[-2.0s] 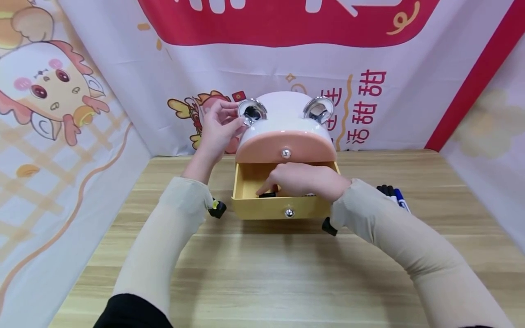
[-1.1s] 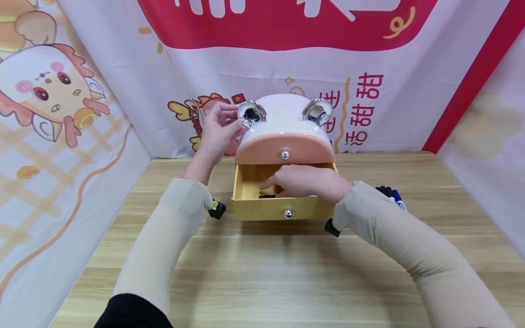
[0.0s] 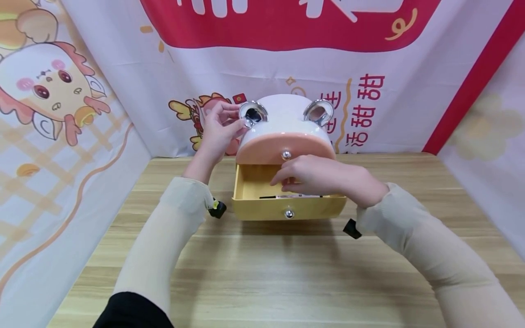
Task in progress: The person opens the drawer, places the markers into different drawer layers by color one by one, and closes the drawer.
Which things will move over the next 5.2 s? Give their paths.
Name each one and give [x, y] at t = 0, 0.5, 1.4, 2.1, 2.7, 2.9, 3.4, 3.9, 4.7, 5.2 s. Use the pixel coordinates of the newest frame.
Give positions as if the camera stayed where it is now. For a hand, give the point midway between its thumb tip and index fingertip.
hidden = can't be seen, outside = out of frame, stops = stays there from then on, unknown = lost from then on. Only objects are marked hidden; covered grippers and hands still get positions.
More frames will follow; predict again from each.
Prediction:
right hand: [274, 190] [290, 185] [342, 176] [361, 189] [380, 192] [384, 193] [388, 197] stops

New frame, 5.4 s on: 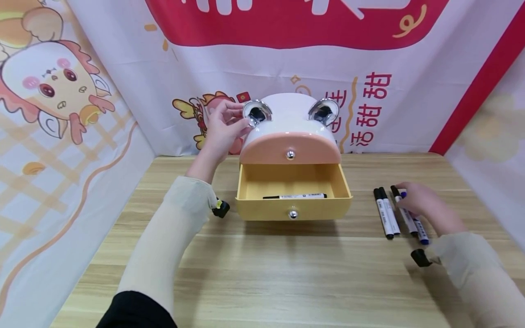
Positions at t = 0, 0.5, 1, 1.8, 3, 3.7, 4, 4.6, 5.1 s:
white marker with black cap: [404, 211] [405, 206] [406, 201] [400, 196] [385, 180] [349, 174] [338, 173] [311, 177] [302, 182]
right hand: [394, 196] [392, 192] [390, 187] [376, 185] [357, 175] [326, 176] [316, 175] [291, 177] [283, 183]

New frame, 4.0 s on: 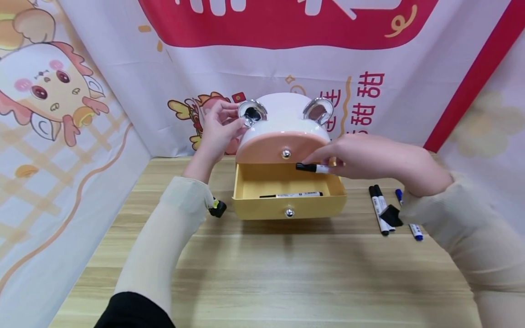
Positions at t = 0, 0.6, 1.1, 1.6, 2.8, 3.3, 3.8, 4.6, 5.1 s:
white marker with black cap: [333, 170] [306, 176] [298, 180] [295, 185] [293, 190] stops
right hand: [312, 174] [287, 176] [279, 182] [277, 185] [274, 190] [273, 189] [275, 191] [292, 181] [331, 168]

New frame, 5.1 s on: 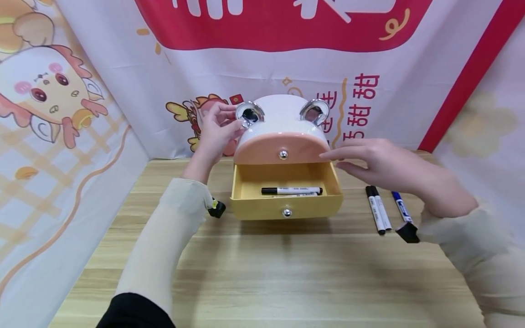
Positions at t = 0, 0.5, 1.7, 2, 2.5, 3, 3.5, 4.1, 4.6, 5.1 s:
white marker with black cap and pale end: [381, 209] [381, 209] [381, 209] [381, 209] [384, 207] [390, 204] [396, 193] [400, 179] [392, 169] [376, 161]
right hand: [327, 168] [363, 171] [380, 198] [379, 201] [377, 200] [382, 198] [390, 190] [390, 176] [382, 166] [366, 161]

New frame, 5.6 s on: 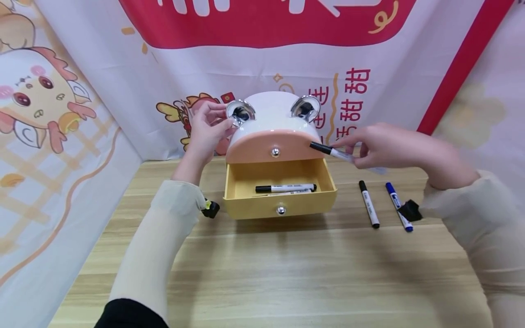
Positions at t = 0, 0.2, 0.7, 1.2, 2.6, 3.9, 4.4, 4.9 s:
white marker with black cap and pale end: [347, 158] [339, 158] [323, 160] [304, 166] [285, 182] [283, 186] stops
right hand: [337, 158] [330, 159] [314, 162] [296, 166] [277, 184] [274, 182] [273, 183] [275, 186]

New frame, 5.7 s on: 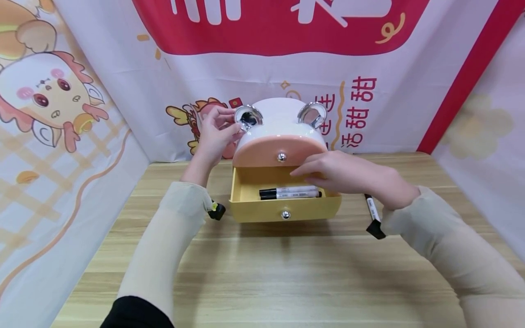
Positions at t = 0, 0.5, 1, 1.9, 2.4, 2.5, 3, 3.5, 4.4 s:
right hand: [295, 182] [316, 170] [343, 162] [362, 181] [368, 195] [369, 197] [369, 202] stops

